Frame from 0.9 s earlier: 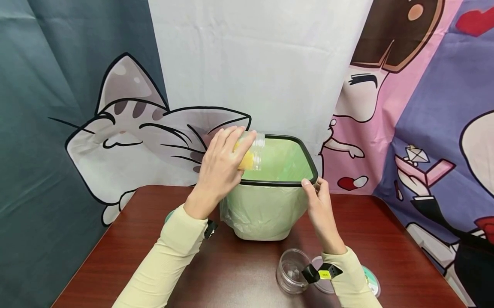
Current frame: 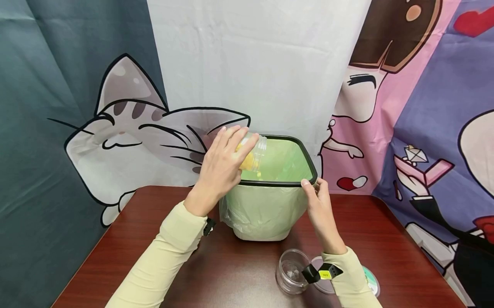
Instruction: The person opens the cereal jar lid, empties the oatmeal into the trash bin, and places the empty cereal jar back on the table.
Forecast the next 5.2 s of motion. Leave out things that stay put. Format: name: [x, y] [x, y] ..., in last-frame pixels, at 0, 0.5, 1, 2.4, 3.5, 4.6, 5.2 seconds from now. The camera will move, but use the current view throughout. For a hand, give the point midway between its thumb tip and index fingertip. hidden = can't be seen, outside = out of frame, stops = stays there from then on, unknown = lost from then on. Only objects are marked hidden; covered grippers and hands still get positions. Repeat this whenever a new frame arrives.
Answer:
clear open plastic jar: [249, 151] [250, 150] [253, 149] [252, 150] [257, 149] [256, 145] [251, 141]
left hand: [243, 147] [244, 145] [248, 143] [253, 142] [261, 142] [255, 136] [251, 140]

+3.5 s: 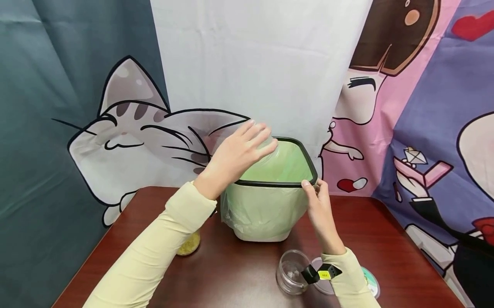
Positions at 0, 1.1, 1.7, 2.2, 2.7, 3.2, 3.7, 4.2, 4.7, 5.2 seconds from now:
clear open plastic jar: [259, 150] [258, 146] [253, 142] [251, 145] [252, 147] [250, 150] [246, 153] [247, 159] [246, 168] [248, 179]
left hand: [262, 142] [257, 137] [253, 141] [251, 145] [252, 149] [250, 148] [245, 148] [245, 154] [245, 164] [246, 177]

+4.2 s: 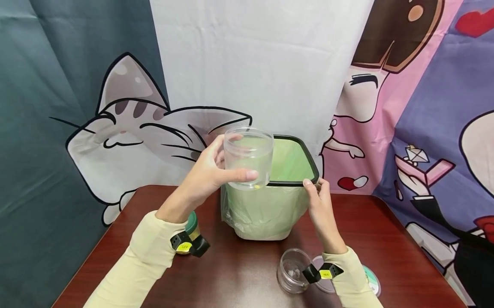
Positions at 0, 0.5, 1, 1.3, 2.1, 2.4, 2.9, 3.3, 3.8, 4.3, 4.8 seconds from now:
clear open plastic jar: [249, 158] [247, 167] [249, 178] [249, 190] [249, 203] [251, 210] [255, 223] [256, 230] [260, 240] [260, 250] [260, 256]
left hand: [246, 153] [246, 163] [247, 177] [248, 188] [247, 202] [250, 210] [254, 222] [255, 229] [259, 240] [260, 250] [261, 259]

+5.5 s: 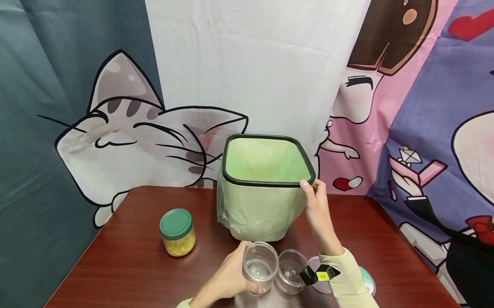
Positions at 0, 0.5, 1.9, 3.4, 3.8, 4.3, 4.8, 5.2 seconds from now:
clear open plastic jar: [259, 267] [260, 271] [261, 273] [267, 279] stops
left hand: [259, 272] [259, 276] [260, 278] [174, 225] [171, 227] [176, 232] [181, 235] [184, 236]
right hand: [307, 181] [307, 181] [309, 188] [274, 226] [259, 234] [241, 243] [226, 247] [218, 250]

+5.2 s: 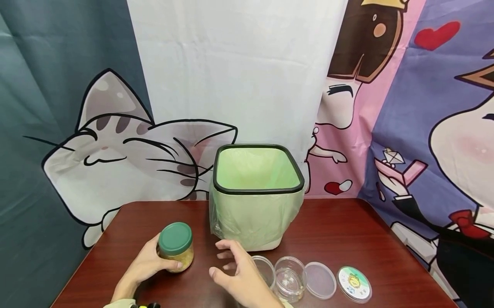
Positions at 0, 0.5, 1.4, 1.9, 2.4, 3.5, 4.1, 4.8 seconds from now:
green-lidded jar of yellow cereal: [176, 250] [189, 255] [204, 265] [211, 262] [223, 263] [245, 253] [243, 257] [242, 258]
green screw lid: [175, 238] [192, 241] [211, 250] [225, 255] [237, 254] [266, 242] [265, 248] [264, 251]
left hand: [177, 249] [189, 253] [205, 263] [216, 268] [230, 268] [249, 255] [247, 261] [244, 260]
right hand: [211, 259] [212, 258] [216, 251] [220, 251] [229, 252] [258, 238] [256, 247] [261, 239]

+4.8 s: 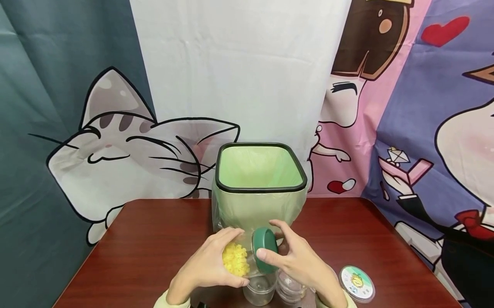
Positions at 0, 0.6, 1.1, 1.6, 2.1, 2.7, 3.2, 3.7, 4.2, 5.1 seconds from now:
right hand: [263, 238] [259, 250] [260, 242] [259, 250] [257, 255] [258, 247] [256, 252] [258, 246] [256, 249] [254, 253]

